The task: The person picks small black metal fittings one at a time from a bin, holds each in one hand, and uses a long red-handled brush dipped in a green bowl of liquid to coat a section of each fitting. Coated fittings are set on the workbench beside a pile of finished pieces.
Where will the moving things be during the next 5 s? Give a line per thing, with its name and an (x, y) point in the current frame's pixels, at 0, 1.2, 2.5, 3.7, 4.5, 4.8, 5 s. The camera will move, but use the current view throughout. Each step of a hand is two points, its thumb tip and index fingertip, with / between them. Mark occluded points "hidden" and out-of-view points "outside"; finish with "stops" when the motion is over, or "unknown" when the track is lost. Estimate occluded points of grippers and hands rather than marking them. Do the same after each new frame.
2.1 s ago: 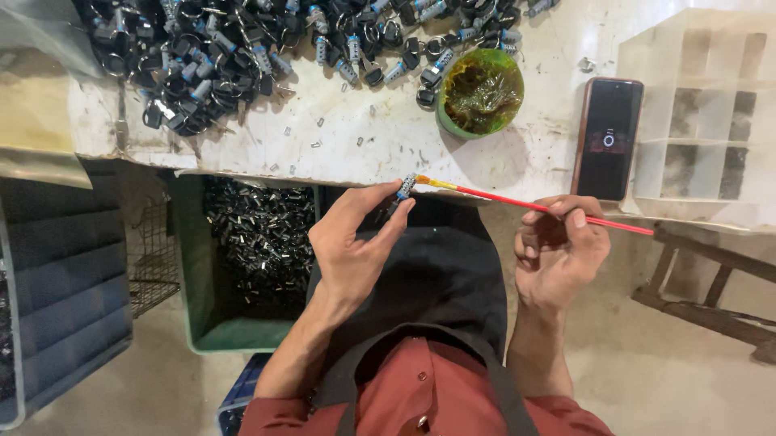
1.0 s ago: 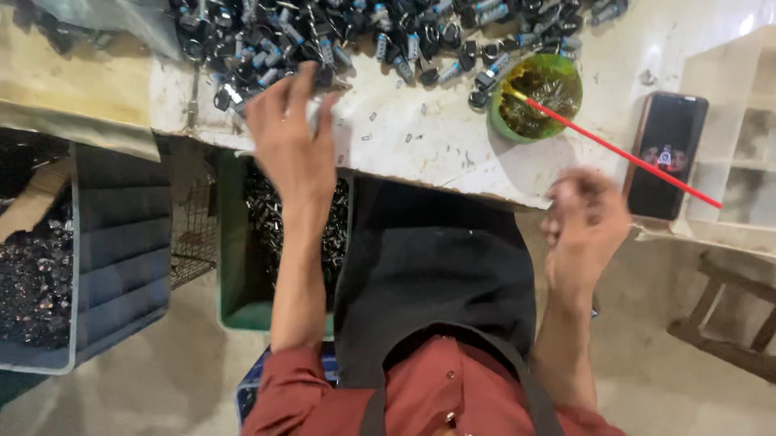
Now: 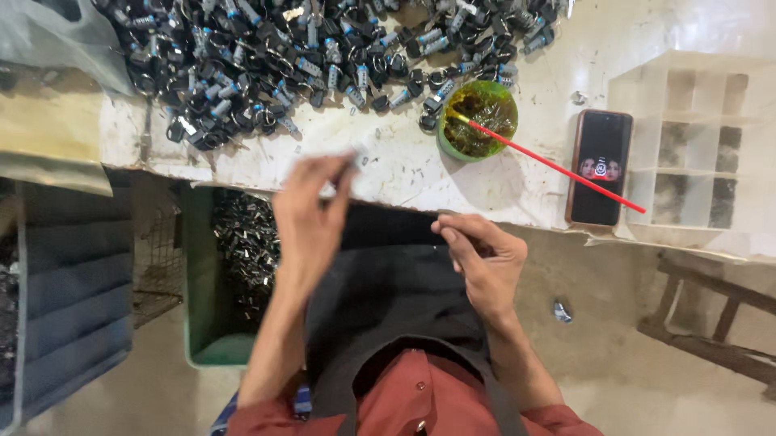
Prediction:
long red-handled brush: (547, 161) (565, 177) (551, 164) stops
grey-blue lock cylinder with black keys: (349, 165) (408, 234) hidden hidden hidden hidden hidden
grey-blue lock cylinder with black keys: hidden hidden (345, 101) (441, 242) (414, 216) (403, 215) (422, 231)
left hand: (359, 180)/(353, 152) (395, 227)/(418, 236) (345, 125)/(356, 104) (435, 248)/(429, 233) (414, 229)/(412, 205) (402, 228)/(393, 204) (421, 246)/(411, 222)
right hand: (447, 231)/(445, 221) (598, 192)/(580, 186) (417, 227)/(423, 191) (455, 242)/(460, 240) (514, 193)/(519, 191) (470, 213)/(470, 206) (452, 232)/(454, 225)

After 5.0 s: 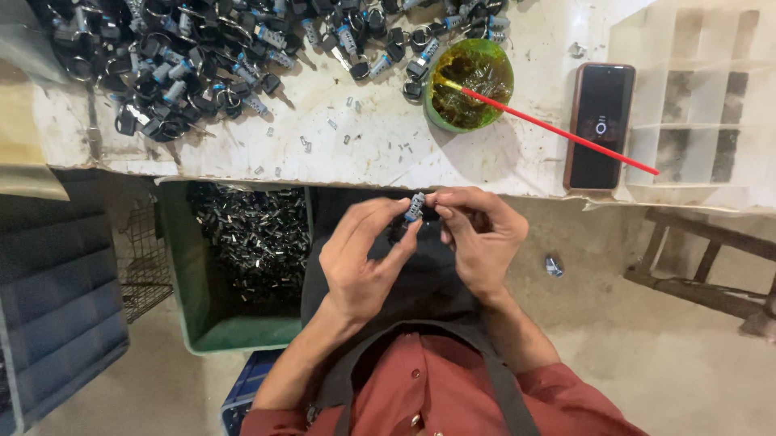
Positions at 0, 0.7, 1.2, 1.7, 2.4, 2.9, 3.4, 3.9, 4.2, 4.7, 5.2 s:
long red-handled brush: (549, 127) (549, 127) (557, 173) (583, 187) (559, 112) stops
grey-blue lock cylinder with black keys: (413, 210) (427, 214) (400, 195) (396, 197) (351, 186) (356, 204) (315, 202) hidden hidden hidden hidden
grey-blue lock cylinder with black keys: hidden hidden hidden hidden (383, 202) (385, 198) (382, 227) (372, 215) (345, 201) (374, 204) (370, 192)
left hand: (414, 226)/(401, 202) (418, 227)/(411, 213) (403, 208)/(390, 185) (399, 211)/(385, 189) (361, 200)/(349, 183) (384, 210)/(354, 203) (335, 207)/(306, 202) (371, 228)/(368, 205) (342, 211)/(341, 189) (373, 216)/(364, 196) (374, 205)/(366, 185)
right hand: (446, 206)/(448, 200) (452, 203)/(463, 195) (619, 184)/(589, 179) (650, 199)/(614, 191) (380, 223)/(397, 198) (395, 217)/(409, 202) (395, 241)/(421, 243) (404, 220)/(421, 196) (424, 199)/(418, 167) (430, 167)/(431, 161) (416, 196)/(418, 179)

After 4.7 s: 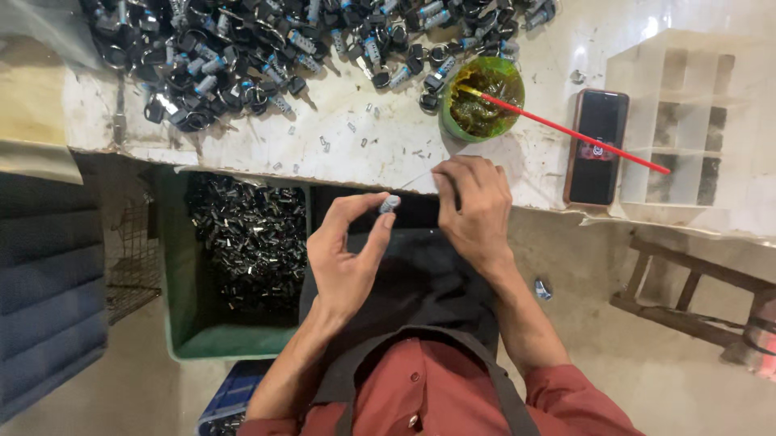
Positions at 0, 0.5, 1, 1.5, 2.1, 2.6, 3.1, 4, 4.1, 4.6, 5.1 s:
grey-blue lock cylinder with black keys: (388, 206) (384, 194) (389, 195) (393, 191) (396, 195) (406, 194) (422, 216) (404, 175) (396, 177) (440, 214) (431, 213)
left hand: (385, 217)/(379, 198) (387, 207)/(380, 187) (391, 206)/(385, 183) (394, 205)/(390, 179) (397, 210)/(392, 181) (407, 205)/(414, 180) (431, 225)/(433, 202) (410, 184)/(408, 147) (399, 196)/(402, 158) (436, 227)/(434, 202) (428, 227)/(425, 198)
right hand: (440, 177)/(441, 170) (426, 202)/(430, 185) (447, 176)/(450, 166) (443, 197)/(440, 188) (432, 177)/(439, 173) (451, 193)/(453, 183) (448, 212)/(451, 199) (468, 203)/(471, 196) (465, 206)/(470, 197) (452, 216)/(460, 207) (497, 188)/(516, 172)

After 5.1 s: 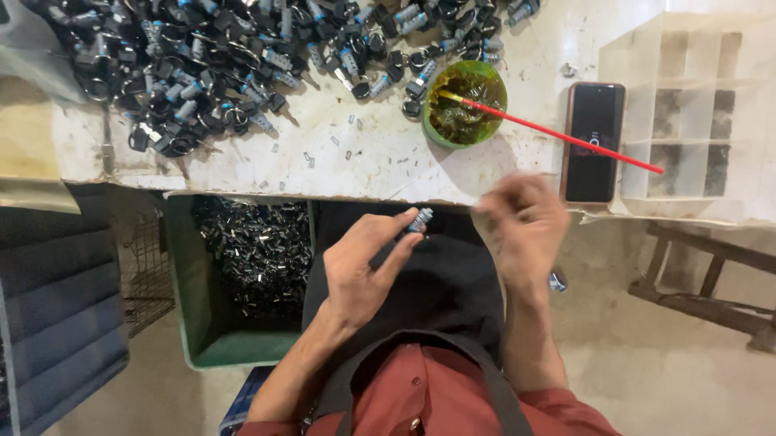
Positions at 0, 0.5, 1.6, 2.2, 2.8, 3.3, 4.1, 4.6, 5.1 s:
long red-handled brush: (550, 132) (536, 198) (527, 134) (527, 134) (527, 134) (527, 134) (527, 134) (527, 134) (548, 189)
grey-blue lock cylinder with black keys: (418, 223) (397, 200) hidden hidden hidden hidden hidden hidden hidden
grey-blue lock cylinder with black keys: hidden hidden hidden (325, 145) (421, 198) (430, 187) (419, 236) (416, 231) (386, 202)
left hand: (417, 237)/(411, 209) (398, 212)/(386, 189) (334, 113)/(357, 79) (302, 120)/(318, 112) (417, 225)/(405, 205) (411, 231)/(405, 212) (418, 247)/(409, 224) (409, 243)/(401, 222) (390, 216)/(377, 192)
right hand: (488, 192)/(506, 175) (599, 201)/(574, 197) (451, 191)/(455, 179) (424, 208)/(425, 205) (447, 181)/(449, 176) (433, 155)/(428, 142) (436, 231)/(448, 224) (451, 215)/(466, 202) (604, 195)/(582, 188)

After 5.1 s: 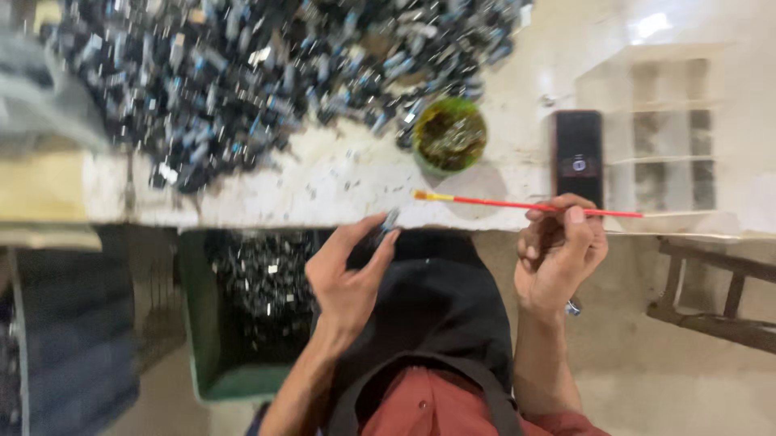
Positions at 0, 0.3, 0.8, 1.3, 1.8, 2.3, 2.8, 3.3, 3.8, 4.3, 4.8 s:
long red-handled brush: (527, 205) (512, 218) (538, 173) (522, 167) (522, 167) (522, 167) (522, 167) (522, 167) (506, 232) (564, 196) (520, 171)
grey-blue lock cylinder with black keys: (387, 224) (392, 228) (285, 242) hidden hidden hidden hidden hidden hidden hidden hidden
grey-blue lock cylinder with black keys: hidden hidden hidden (224, 165) (346, 178) (390, 232) (417, 247) (404, 246) (386, 232) (330, 241) hidden
left hand: (391, 237)/(378, 216) (394, 241)/(380, 220) (305, 254)/(286, 235) (237, 173)/(233, 153) (350, 193)/(337, 172) (393, 245)/(381, 222) (411, 259)/(406, 243) (408, 262)/(396, 236) (388, 246)/(376, 223) (336, 250)/(319, 232) (271, 197)/(277, 175)
right hand: (583, 209)/(563, 203) (571, 220)/(551, 216) (567, 187)/(556, 178) (410, 241)/(413, 199) (419, 217)/(418, 208) (429, 224)/(429, 220) (432, 251)/(437, 241) (543, 193)/(534, 181) (571, 235)/(545, 239) (601, 207)/(572, 204) (405, 238)/(416, 196)

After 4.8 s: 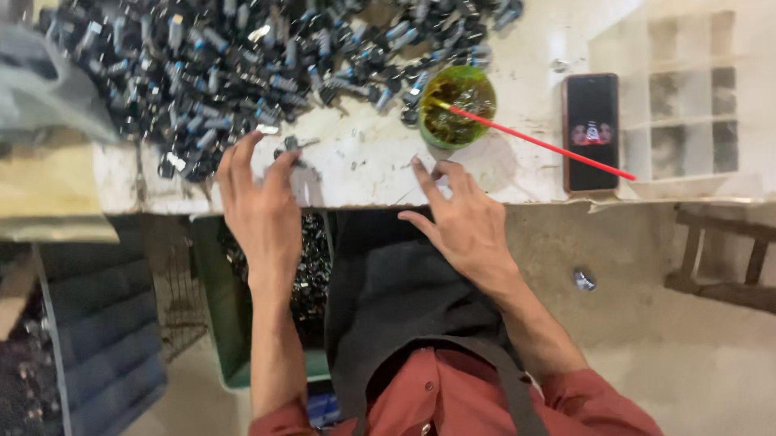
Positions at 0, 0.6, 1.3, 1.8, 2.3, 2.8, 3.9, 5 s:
long red-handled brush: (532, 139) (532, 139) (532, 139) (507, 201) (557, 149) (536, 135) (536, 135) (516, 200)
grey-blue lock cylinder with black keys: (291, 148) (422, 227) (398, 219) (390, 204) (287, 225) hidden hidden hidden
grey-blue lock cylinder with black keys: hidden hidden hidden hidden hidden (238, 138) (432, 234) (399, 205)
left hand: (279, 176)/(284, 154) (420, 239)/(407, 223) (406, 232)/(390, 212) (395, 215)/(379, 195) (311, 232)/(282, 218) (246, 153)/(230, 143) (431, 246)/(427, 221) (404, 220)/(391, 194)
right hand: (415, 214)/(424, 170) (447, 222)/(443, 214) (529, 165)/(530, 143) (562, 197)/(537, 202) (569, 152)/(555, 146) (425, 195)/(426, 167) (449, 234)/(448, 226) (559, 200)/(538, 200)

